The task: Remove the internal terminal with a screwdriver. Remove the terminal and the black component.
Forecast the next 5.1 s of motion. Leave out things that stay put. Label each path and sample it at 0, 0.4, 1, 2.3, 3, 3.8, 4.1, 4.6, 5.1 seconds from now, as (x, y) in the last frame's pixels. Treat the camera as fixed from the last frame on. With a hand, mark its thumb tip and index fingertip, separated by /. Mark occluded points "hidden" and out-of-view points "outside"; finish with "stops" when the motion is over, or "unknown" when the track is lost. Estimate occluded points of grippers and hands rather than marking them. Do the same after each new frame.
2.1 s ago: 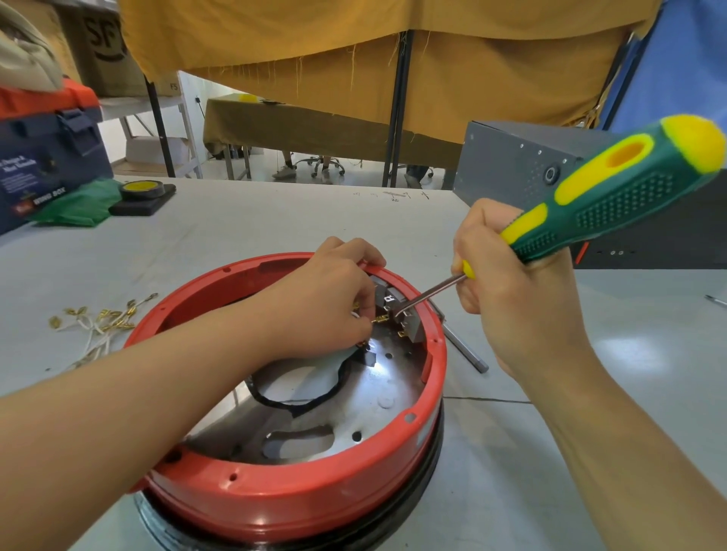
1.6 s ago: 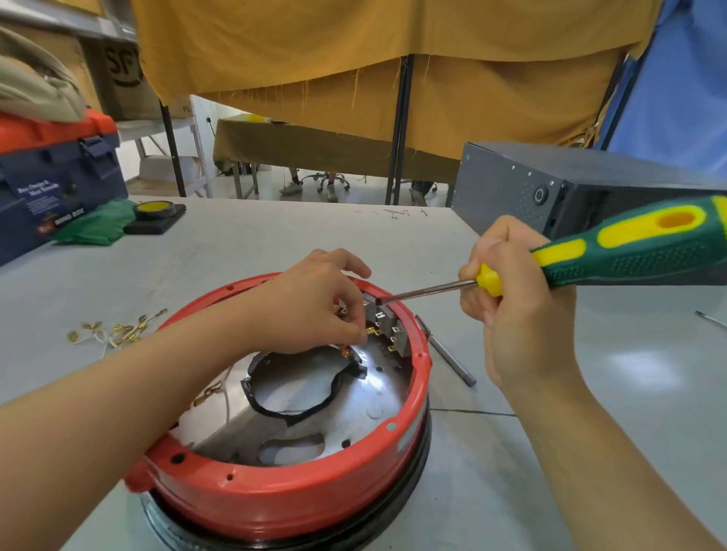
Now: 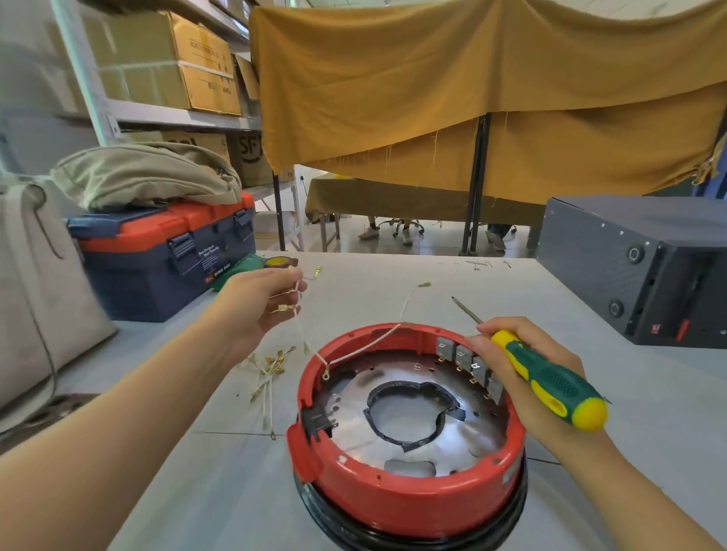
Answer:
round red and black appliance housing: (409, 426) (406, 428) (403, 431) (391, 425) (394, 429) (401, 433) (396, 431) (400, 433) (407, 431)
green and yellow screwdriver: (530, 366) (522, 362) (511, 357) (571, 422) (569, 479) (553, 470) stops
white wire with brass terminals: (324, 361) (241, 363) (259, 371) hidden hidden hidden hidden hidden hidden
left hand: (302, 273)/(307, 276) (210, 345)/(215, 349) (224, 361)/(205, 342) (522, 422)/(494, 351) (510, 402)/(498, 350) (307, 426)/(334, 404) (309, 429)/(329, 402) (321, 463)/(335, 377) (344, 459)/(339, 356)

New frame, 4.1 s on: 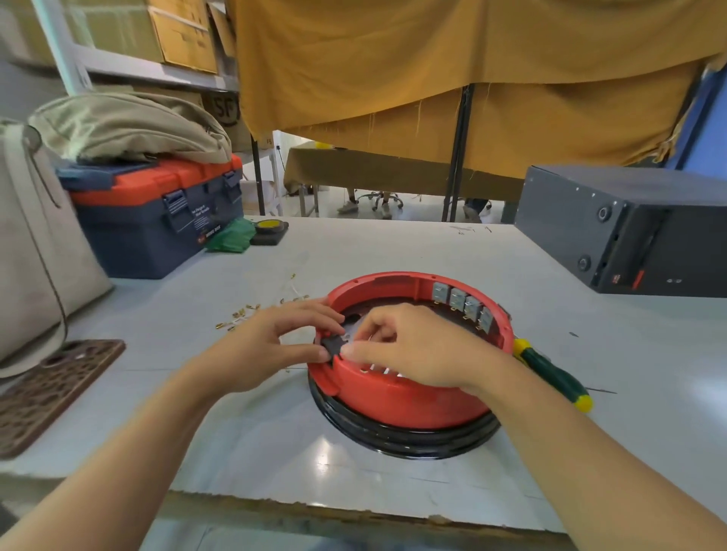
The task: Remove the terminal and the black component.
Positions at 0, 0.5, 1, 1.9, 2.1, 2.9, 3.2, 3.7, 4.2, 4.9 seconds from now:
black power socket: (334, 344) (340, 347) (339, 349) (342, 346) (344, 346) (366, 281) (365, 295) (321, 285) stops
left hand: (332, 353)/(348, 331) (349, 375)/(352, 310) (371, 368)/(353, 296) (369, 373)/(352, 293) (370, 372)/(353, 290) (372, 370)/(366, 285) (365, 319)/(351, 252) (297, 281)/(303, 276) (297, 279)/(304, 276) (301, 271)/(309, 266)
right hand: (336, 348)/(350, 345) (325, 341)/(332, 361) (319, 332)/(349, 358) (318, 332)/(351, 356) (319, 328)/(349, 349) (347, 262)/(364, 296) (351, 277)/(353, 307) (352, 287)/(340, 290) (382, 309)/(370, 274) (382, 306)/(370, 274)

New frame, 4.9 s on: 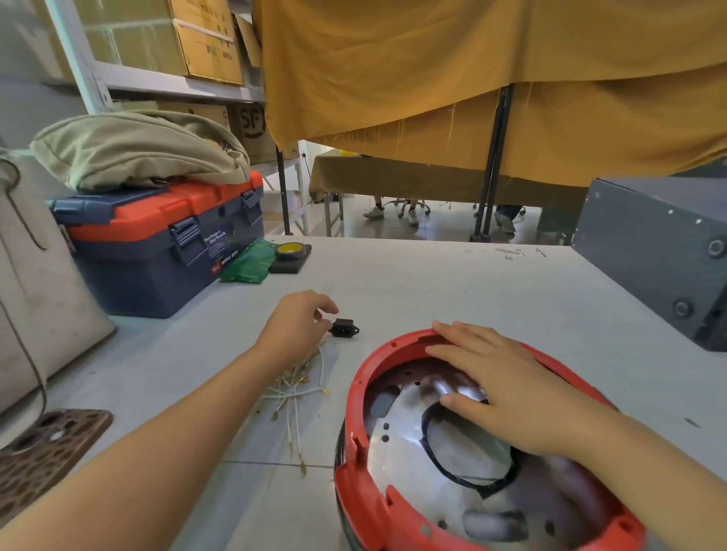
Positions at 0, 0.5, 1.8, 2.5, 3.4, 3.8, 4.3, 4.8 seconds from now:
round red and black appliance housing: (477, 454) (473, 468) (465, 479) (455, 515) (472, 520) (475, 508) (482, 513) (481, 515)
small grey switch with brass terminals: (585, 421) (585, 421) (585, 421) (563, 416) (559, 416) (542, 400) (534, 401) (532, 401)
left hand: (325, 316)/(335, 309) (477, 443)/(425, 359) (574, 424)/(594, 377) (560, 403)/(551, 373) (542, 399)/(540, 386) (527, 383)/(515, 370) (516, 383)/(501, 373) (513, 382)/(501, 373)
right hand: (431, 384)/(413, 333) (517, 355)/(492, 326) (600, 409)/(585, 405) (570, 394)/(561, 390) (543, 409)/(554, 387) (535, 387)/(551, 384) (513, 385)/(543, 386) (521, 383)/(540, 381)

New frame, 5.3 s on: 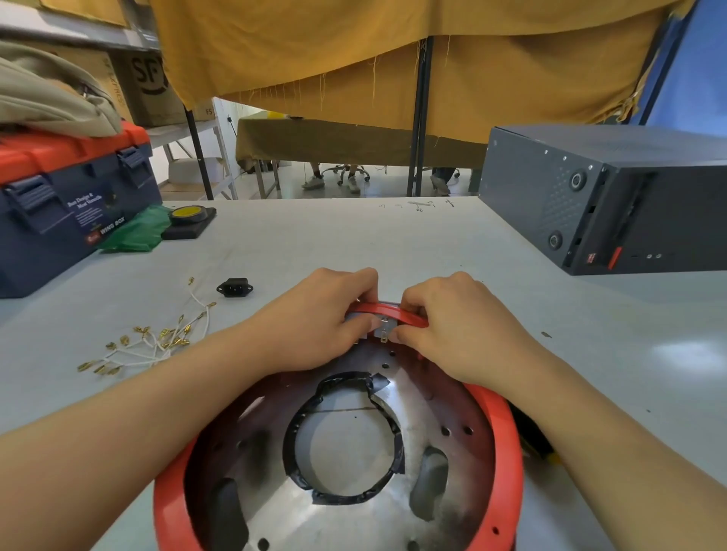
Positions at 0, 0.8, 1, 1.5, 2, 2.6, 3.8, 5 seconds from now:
small grey switch with brass terminals: (386, 327) (386, 326) (385, 325) (384, 326) (385, 324) (388, 316) (377, 272) (260, 287)
left hand: (379, 314)/(369, 309) (381, 328)/(370, 305) (382, 326)/(371, 306) (381, 327)/(371, 307) (383, 325)/(405, 302) (383, 319)/(401, 303) (384, 280)/(384, 249) (274, 290)/(261, 280)
right hand: (381, 323)/(406, 328) (382, 329)/(408, 325) (381, 329)/(411, 328) (383, 328)/(411, 328) (382, 325)/(413, 327) (381, 321)/(405, 332) (383, 303)/(383, 255) (389, 316)/(380, 295)

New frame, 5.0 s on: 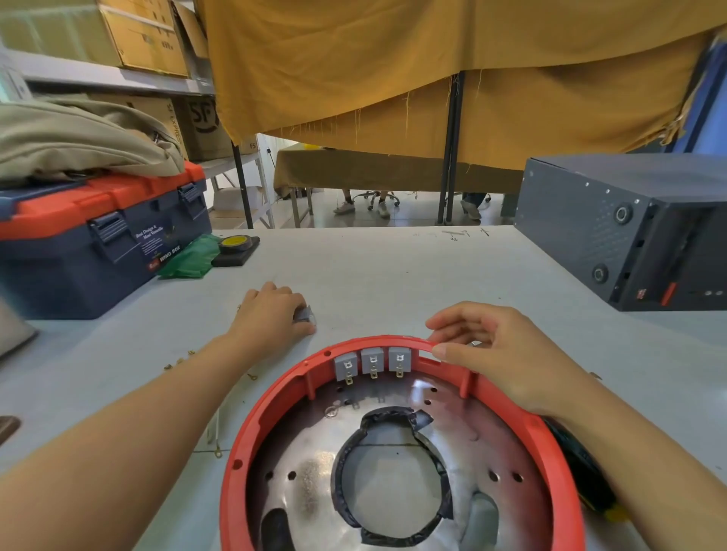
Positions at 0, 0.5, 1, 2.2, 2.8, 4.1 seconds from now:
left hand: (315, 317)/(303, 308) (386, 321)/(389, 326) (395, 344)/(397, 338) (388, 339)/(376, 335) (388, 349)/(374, 332) (389, 350)/(374, 339)
right hand: (432, 350)/(423, 329) (423, 355)/(418, 343) (399, 343)/(393, 334) (392, 340)/(413, 335) (392, 354)/(414, 344) (391, 362)/(423, 353)

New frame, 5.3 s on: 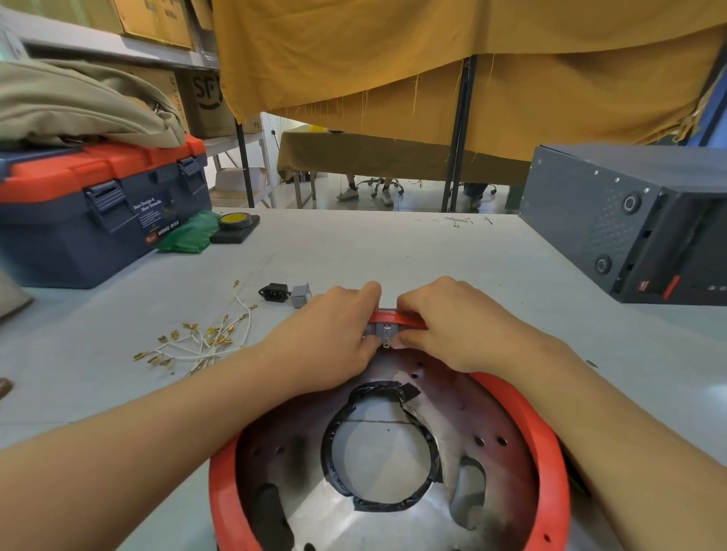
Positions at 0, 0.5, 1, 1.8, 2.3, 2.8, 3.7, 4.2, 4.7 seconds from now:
small grey switch with brass terminals: (386, 332) (386, 326) (390, 327) (382, 311) (308, 244) (328, 274) (331, 293) hidden hidden
left hand: (383, 324)/(368, 315) (381, 321)/(368, 315) (397, 329)/(389, 297) (387, 315)/(403, 293) (320, 253)/(323, 237) (332, 281)/(337, 265) (336, 298)/(345, 278) (388, 322)/(385, 323) (378, 338)/(385, 303)
right hand: (386, 337)/(417, 330) (391, 324)/(417, 327) (393, 324)/(408, 329) (404, 325)/(417, 331) (405, 322)/(421, 330) (402, 324)/(418, 332) (402, 326)/(417, 331) (381, 329)/(406, 328) (389, 311)/(394, 314)

